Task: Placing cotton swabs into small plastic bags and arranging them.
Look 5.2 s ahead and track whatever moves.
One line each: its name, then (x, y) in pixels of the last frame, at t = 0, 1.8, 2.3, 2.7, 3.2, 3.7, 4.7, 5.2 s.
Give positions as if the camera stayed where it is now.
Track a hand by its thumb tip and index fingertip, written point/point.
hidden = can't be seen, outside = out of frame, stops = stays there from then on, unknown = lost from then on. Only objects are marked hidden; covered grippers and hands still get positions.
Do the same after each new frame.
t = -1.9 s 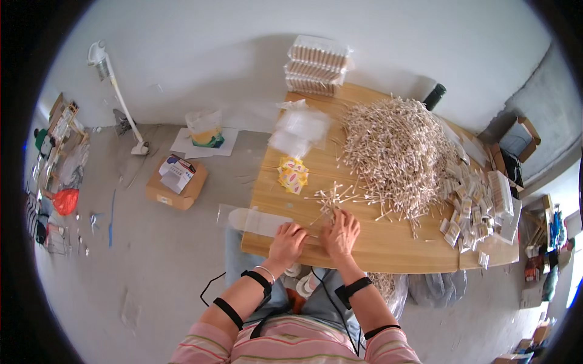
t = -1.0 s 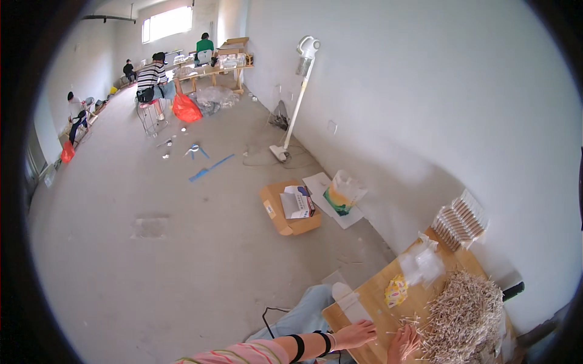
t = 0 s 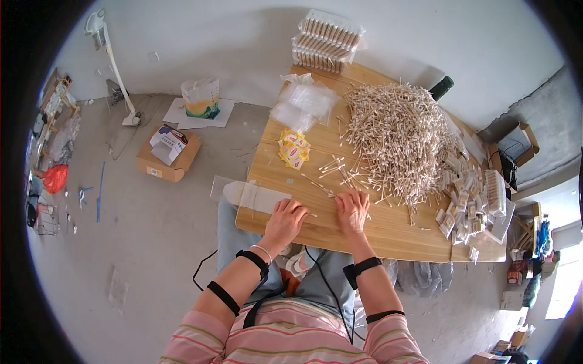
bunch of cotton swabs: (308, 214) (306, 208) (311, 208) (308, 210) (307, 210) (318, 207) (301, 207) (296, 208)
left hand: (306, 216)/(306, 212) (304, 213)/(302, 195) (309, 215)/(304, 197) (308, 218)/(308, 204) (306, 220)/(305, 199) (323, 205)/(313, 174) (303, 216)/(298, 195) (284, 217)/(291, 209)
right hand: (338, 200)/(341, 195) (316, 208)/(313, 201) (329, 217)/(328, 208) (321, 191)/(322, 181) (331, 209)/(329, 204) (331, 212)/(331, 206) (308, 200)/(306, 196) (304, 216)/(306, 198)

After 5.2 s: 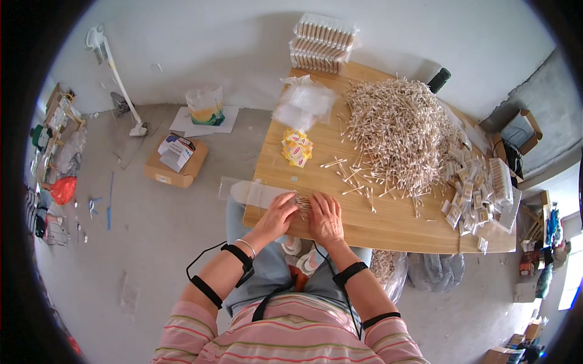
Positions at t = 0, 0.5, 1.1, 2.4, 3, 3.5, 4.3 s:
bunch of cotton swabs: (302, 206) (300, 205) (318, 204) (303, 202) stops
left hand: (291, 215)/(297, 207) (293, 199)/(292, 196) (312, 221)/(314, 192) (291, 186)/(294, 175) unknown
right hand: (310, 214)/(312, 196) (310, 214)/(309, 202) (325, 209)/(327, 195) (315, 195)/(320, 179) (293, 224)/(303, 194) unknown

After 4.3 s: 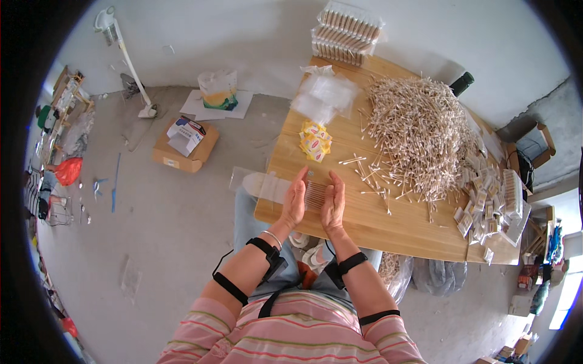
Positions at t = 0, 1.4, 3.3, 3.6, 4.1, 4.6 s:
bunch of cotton swabs: (315, 195) (309, 192) (309, 197) (305, 196) stops
left hand: (299, 180)/(306, 167) (297, 178)/(301, 165) (289, 180)/(299, 166) (292, 178)/(300, 166) (299, 199)/(296, 184) (305, 228)/(302, 203)
right hand: (329, 186)/(333, 173) (323, 181)/(319, 176) (321, 194)/(334, 174) (297, 213)/(316, 185) (295, 213)/(315, 184) (302, 211)/(316, 184)

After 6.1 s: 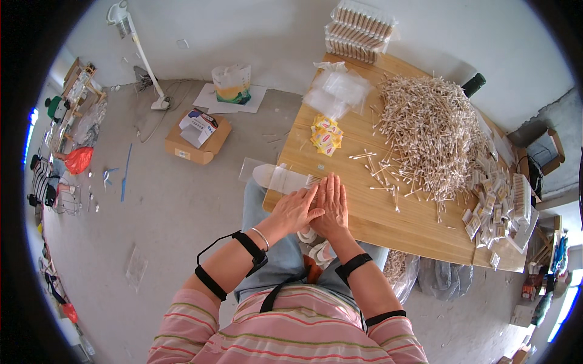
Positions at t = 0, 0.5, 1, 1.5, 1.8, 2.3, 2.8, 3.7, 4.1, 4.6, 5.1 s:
bunch of cotton swabs: (314, 185) (316, 186) (315, 189) (314, 194) (312, 190) (310, 191) (304, 189) (310, 190) (306, 189) (306, 188) (301, 185)
left hand: (323, 212)/(315, 184) (320, 203)/(314, 181) (307, 200)/(315, 178) (308, 198)/(313, 178) (307, 178)/(306, 165) (306, 178)/(307, 170) (292, 168)/(299, 160) (291, 173)/(299, 164) (293, 174)/(300, 164) (296, 172)/(305, 164) (288, 172)/(297, 165)
right hand: (308, 205)/(325, 179) (308, 204)/(325, 179) (306, 205)/(325, 178) (303, 211)/(323, 182) (302, 210)/(323, 182) (300, 211)/(323, 184) (296, 208)/(318, 183) (315, 205)/(334, 179) (300, 206)/(322, 183) (297, 204)/(317, 182) (292, 202)/(308, 182)

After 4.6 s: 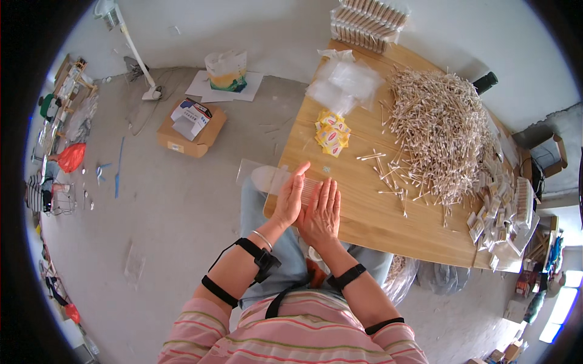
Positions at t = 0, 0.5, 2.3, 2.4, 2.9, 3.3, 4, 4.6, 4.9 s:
bunch of cotton swabs: (310, 190) (303, 187) hidden hidden (268, 178) (277, 178) stops
small clear plastic bag: (255, 176) (255, 176) (263, 176) (263, 176) (264, 172) (272, 177) stops
left hand: (299, 175)/(308, 163) (290, 175)/(299, 164) (263, 168)/(263, 164) (265, 168)/(266, 167) (268, 166)/(272, 171) (269, 165)/(270, 171) (269, 165)/(270, 168) (270, 166)/(269, 178) (269, 166)/(271, 173)

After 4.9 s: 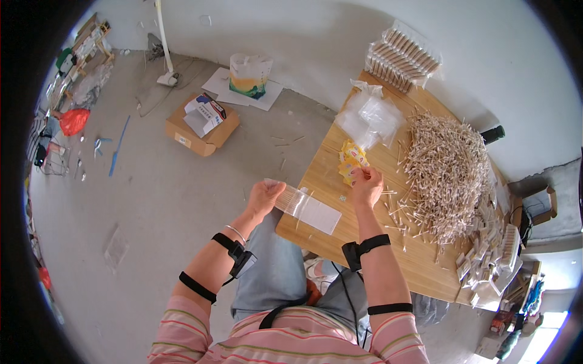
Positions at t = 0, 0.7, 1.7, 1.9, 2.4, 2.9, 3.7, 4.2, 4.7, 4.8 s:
yellow paper label: (355, 173) (308, 203) (284, 195) stops
loose handful of cotton swabs: (394, 209) (394, 209) (394, 209) (394, 209) (392, 223) (392, 227) (372, 231) stops
left hand: (285, 183)/(285, 190) (287, 183)/(286, 187) (278, 183)/(281, 188) (278, 182)/(278, 185) (352, 210)/(361, 195) (351, 227)/(352, 224) (355, 233)/(366, 216) (356, 234)/(365, 220) stops
right hand: (355, 171)/(360, 170) (314, 200)/(314, 202) (295, 194)/(296, 191) (334, 194)/(341, 186) (384, 230)/(390, 226) (388, 230)/(396, 225) (396, 213)/(400, 204) (394, 210)/(400, 201) (392, 223)/(395, 215) (388, 237)/(392, 230)

